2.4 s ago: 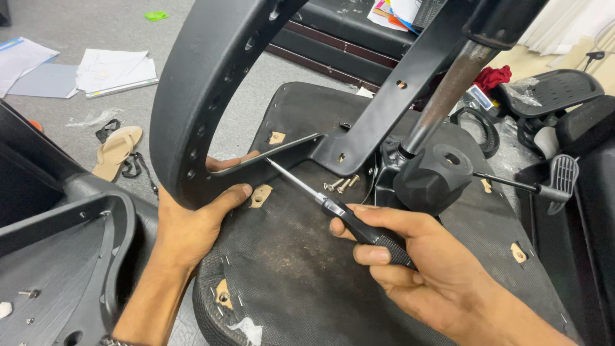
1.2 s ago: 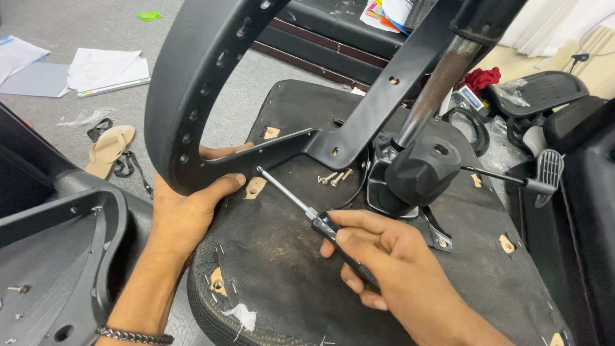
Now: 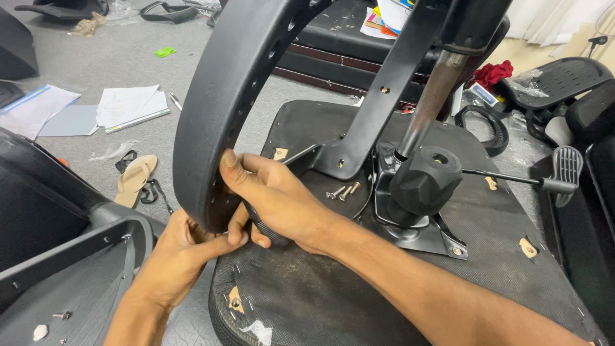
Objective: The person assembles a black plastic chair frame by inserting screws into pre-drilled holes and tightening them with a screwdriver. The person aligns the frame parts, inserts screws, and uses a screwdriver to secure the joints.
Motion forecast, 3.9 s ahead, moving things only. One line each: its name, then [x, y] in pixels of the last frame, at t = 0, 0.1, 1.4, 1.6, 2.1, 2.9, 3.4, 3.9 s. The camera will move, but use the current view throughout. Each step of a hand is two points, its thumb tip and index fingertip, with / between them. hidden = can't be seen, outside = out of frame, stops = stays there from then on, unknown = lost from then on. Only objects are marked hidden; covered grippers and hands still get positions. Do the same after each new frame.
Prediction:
black plastic chair armrest: [235, 96] [235, 95] [204, 133] [151, 133] [80, 121] [102, 156] [165, 227] [211, 199]
black-handled screwdriver: [258, 216] [245, 201] [207, 170] [262, 209] [214, 157] [261, 137] [259, 139] [301, 136]
left hand: [240, 234]/[239, 213] [226, 240]/[232, 209] [127, 178]/[125, 164] [75, 168]/[71, 133] [152, 125]/[101, 109] [200, 95]/[180, 108] [220, 111]/[199, 128] [240, 197]/[234, 188]
right hand: [226, 154]/[212, 183] [228, 156]/[208, 185] [198, 234]/[202, 201] [210, 182]/[213, 195] [182, 221]/[207, 166] [223, 128]/[242, 141] [221, 124]/[228, 144] [279, 109]/[280, 120]

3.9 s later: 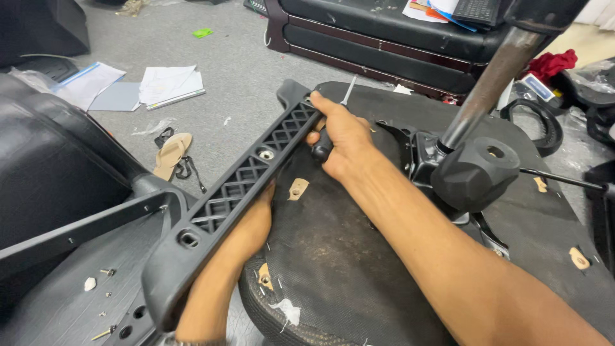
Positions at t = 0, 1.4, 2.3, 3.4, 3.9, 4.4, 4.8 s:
black plastic chair armrest: [240, 183] [282, 213] [279, 220] [279, 225] [278, 227] [279, 233] [284, 235]
black-handled screwdriver: [334, 123] [336, 125] [337, 131] [345, 132] [361, 135] stops
left hand: [268, 183]/[262, 173] [286, 193]/[262, 209] [291, 172]/[264, 189] [318, 179]/[274, 131] [295, 155]/[283, 127] [281, 165]/[288, 147] [283, 168]/[287, 148]
right hand: [313, 94]/[313, 106] [308, 141]/[327, 139] [319, 143]/[325, 149] [344, 142]/[350, 126] [310, 155]/[311, 131] [304, 169]/[304, 136] [307, 172]/[306, 138]

